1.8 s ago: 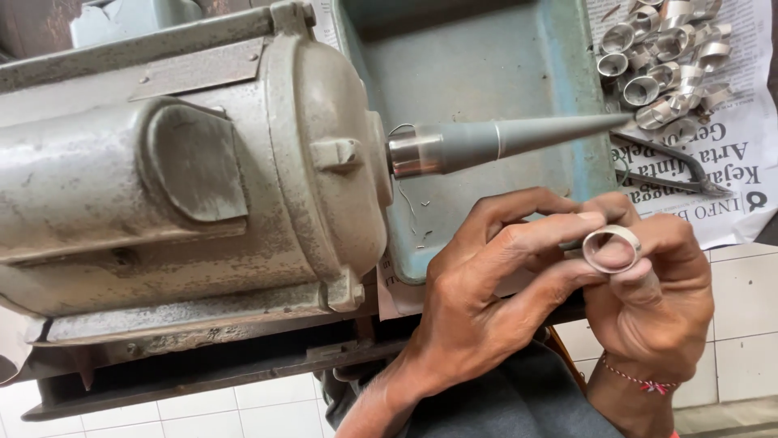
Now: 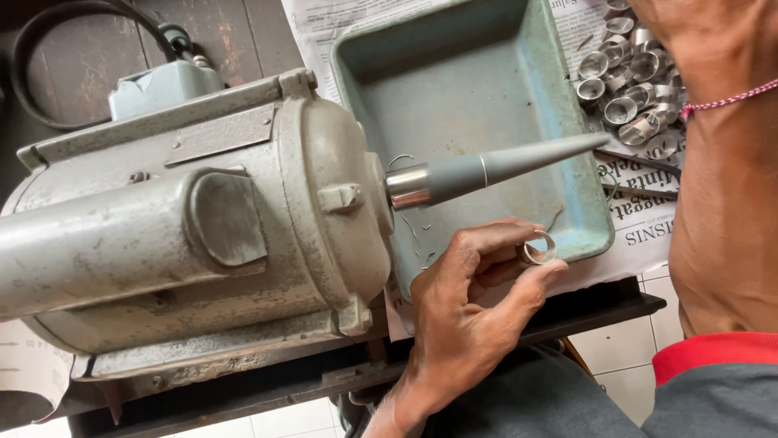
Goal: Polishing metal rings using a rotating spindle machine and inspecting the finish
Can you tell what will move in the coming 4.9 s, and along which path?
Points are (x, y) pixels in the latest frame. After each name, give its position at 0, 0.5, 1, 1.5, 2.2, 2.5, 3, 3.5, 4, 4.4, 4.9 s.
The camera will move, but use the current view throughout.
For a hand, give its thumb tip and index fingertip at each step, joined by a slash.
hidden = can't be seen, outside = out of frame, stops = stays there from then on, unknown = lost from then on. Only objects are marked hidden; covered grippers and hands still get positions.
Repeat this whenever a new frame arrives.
wide silver ring: hidden (678, 137) (574, 239) (574, 236) (562, 257) (552, 248) (548, 248) (553, 251) stops
left hand: (556, 272)/(530, 235) (553, 276)/(542, 225) (547, 271)/(541, 218) (547, 275)/(543, 224) (534, 286)/(532, 233) (531, 278)/(526, 227) (530, 278)/(526, 226) (532, 279)/(528, 228) (533, 277)/(530, 224) (535, 271)/(534, 222) (539, 274)/(531, 225)

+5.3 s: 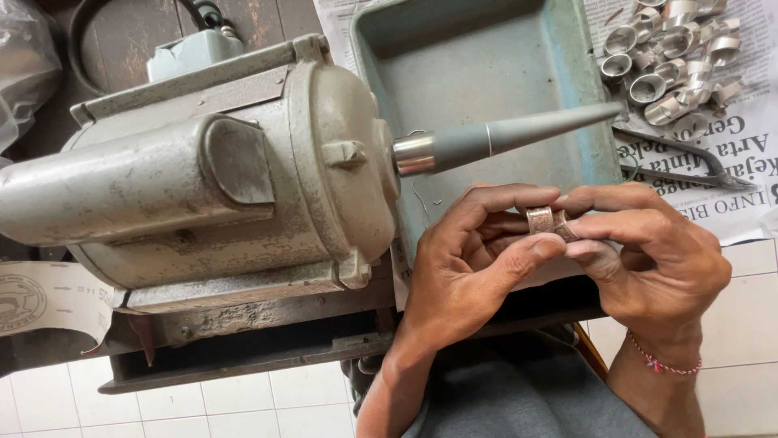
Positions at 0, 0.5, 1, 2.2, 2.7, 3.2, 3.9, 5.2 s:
wide silver ring: (540, 220) (542, 223) (538, 213) (551, 214) (624, 178) (655, 131) (614, 120) (596, 126)
wide silver ring: (566, 226) (688, 12) hidden hidden hidden hidden hidden hidden
left hand: (553, 245)/(547, 198) (567, 246)/(552, 206) (534, 234)/(547, 190) (534, 222)/(559, 177) (545, 227)/(564, 189) (543, 226)/(563, 195) (542, 229)/(566, 195) (540, 236)/(566, 204)
right hand: (572, 240)/(576, 230) (694, 18)/(697, 31) outside (560, 234)/(579, 197) (609, 190)/(657, 168) (624, 146)/(660, 111) (587, 139)/(629, 97) (581, 142)/(606, 102)

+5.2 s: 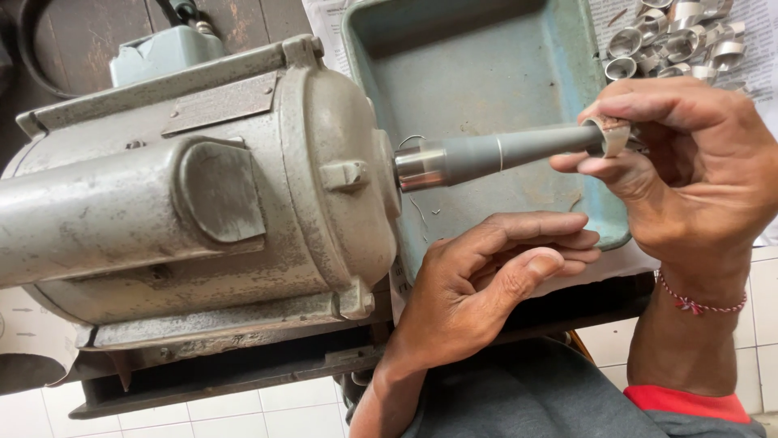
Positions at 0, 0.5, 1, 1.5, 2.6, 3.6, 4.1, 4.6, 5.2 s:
wide silver ring: (607, 136) (608, 138) (611, 135) (606, 134) (597, 139) stops
left hand: (553, 257)/(579, 222) (548, 260)/(579, 230) (548, 261)/(580, 231) (548, 261)/(581, 231) (542, 234)/(552, 169) (550, 220)/(566, 158) (551, 221)/(565, 160) (550, 215)/(569, 154) (555, 223)/(585, 173)
right hand: (591, 153)/(617, 112) (592, 156)/(608, 118) (590, 150)/(580, 132) (582, 147)/(576, 145) (565, 160)/(574, 126) (561, 162)/(589, 119) (560, 171)/(586, 122) (561, 167)/(592, 120) (570, 159)/(596, 111)

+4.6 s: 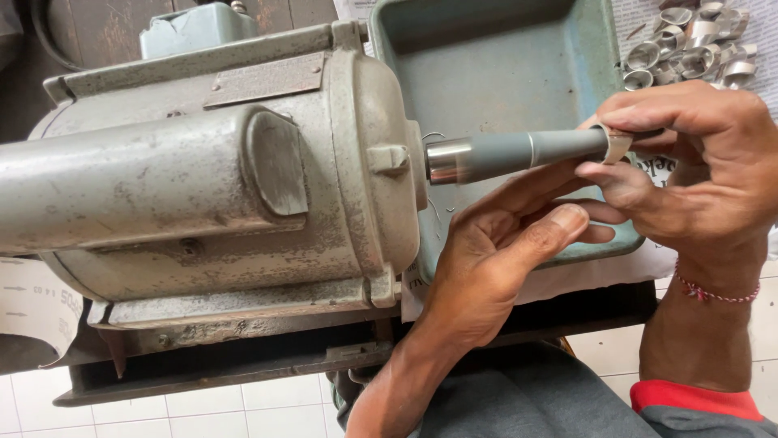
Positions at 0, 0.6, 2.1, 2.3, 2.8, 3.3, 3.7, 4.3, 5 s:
wide silver ring: (614, 144) (614, 143) (616, 144) (616, 143) (604, 143) (605, 143) (639, 134) (671, 194) (622, 215)
left hand: (576, 214)/(595, 156) (582, 221)/(611, 175) (576, 226)/(611, 179) (576, 224)/(607, 173) (574, 212)/(600, 156) (577, 210)/(598, 152) (586, 220)/(616, 169) (601, 226)/(629, 195) (604, 227)/(610, 195)
right hand: (581, 170)/(614, 125) (590, 163)/(618, 118) (592, 159)/(590, 146) (590, 161)/(593, 136) (578, 169)/(606, 123) (577, 170)/(607, 121) (618, 150)/(645, 118) (660, 221)/(674, 170) (614, 243)/(631, 181)

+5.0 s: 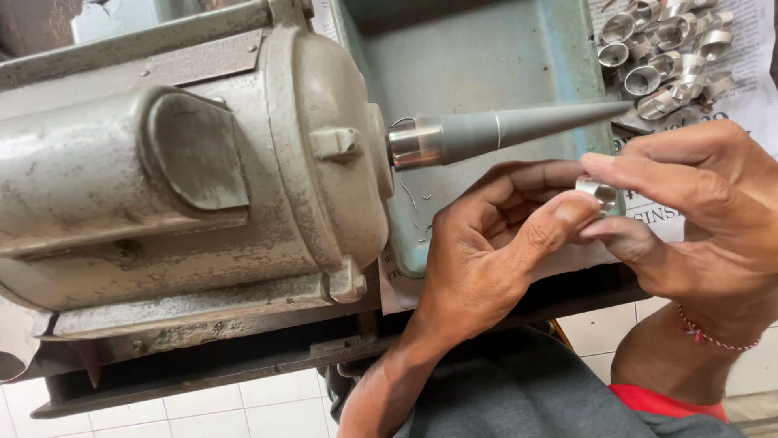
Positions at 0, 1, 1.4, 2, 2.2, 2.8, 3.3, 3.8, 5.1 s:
wide silver ring: (597, 193) (599, 187) (599, 193) (600, 195) (595, 190) (587, 201) (583, 199) (628, 157) (643, 100)
left hand: (577, 206)/(584, 173) (572, 207)/(585, 176) (569, 204)/(586, 179) (567, 196)/(590, 206) (584, 205)/(602, 187) (563, 188)/(600, 205) (559, 186)/(595, 207) (596, 205)/(606, 174) (586, 205)/(601, 177)
right hand: (590, 222)/(606, 157) (608, 209)/(617, 158) (587, 218)/(610, 156) (585, 219)/(603, 163) (587, 208)/(608, 159) (580, 226)/(611, 166) (583, 218)/(608, 163) (618, 174)/(652, 134) (643, 111)/(659, 75)

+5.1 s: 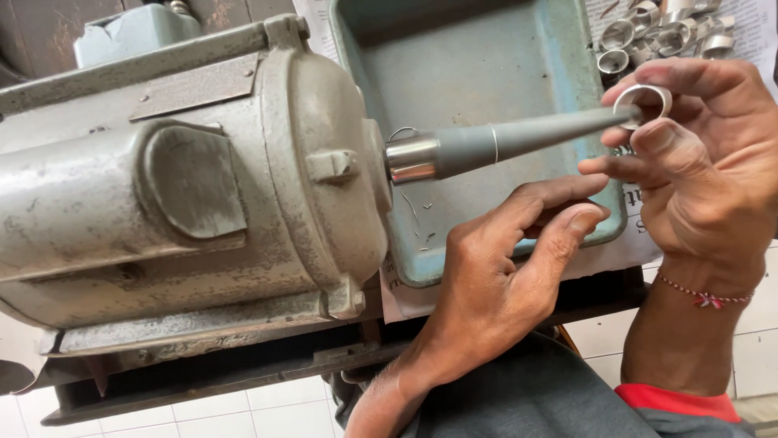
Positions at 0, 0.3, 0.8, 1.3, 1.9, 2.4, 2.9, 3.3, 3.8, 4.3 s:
wide silver ring: (642, 107) (625, 119) (620, 130) (606, 129) (597, 128) (605, 123) (597, 129) (590, 132) (590, 126) (582, 129)
left hand: (585, 215)/(599, 187) (583, 214)/(598, 185) (583, 214)/(599, 187) (583, 215)/(599, 188) (579, 221)/(596, 197) (576, 221)/(592, 193) (576, 221)/(590, 199) (574, 223)/(589, 203) (574, 226)/(586, 211) (573, 226)/(582, 212)
right hand: (642, 118)/(658, 81) (633, 127)/(627, 94) (627, 136)/(597, 111) (610, 133)/(602, 100) (598, 137)/(575, 110) (605, 139)/(607, 90) (589, 149)/(600, 98) (585, 147)/(598, 101) (574, 146)/(609, 95) (562, 148)/(602, 102)

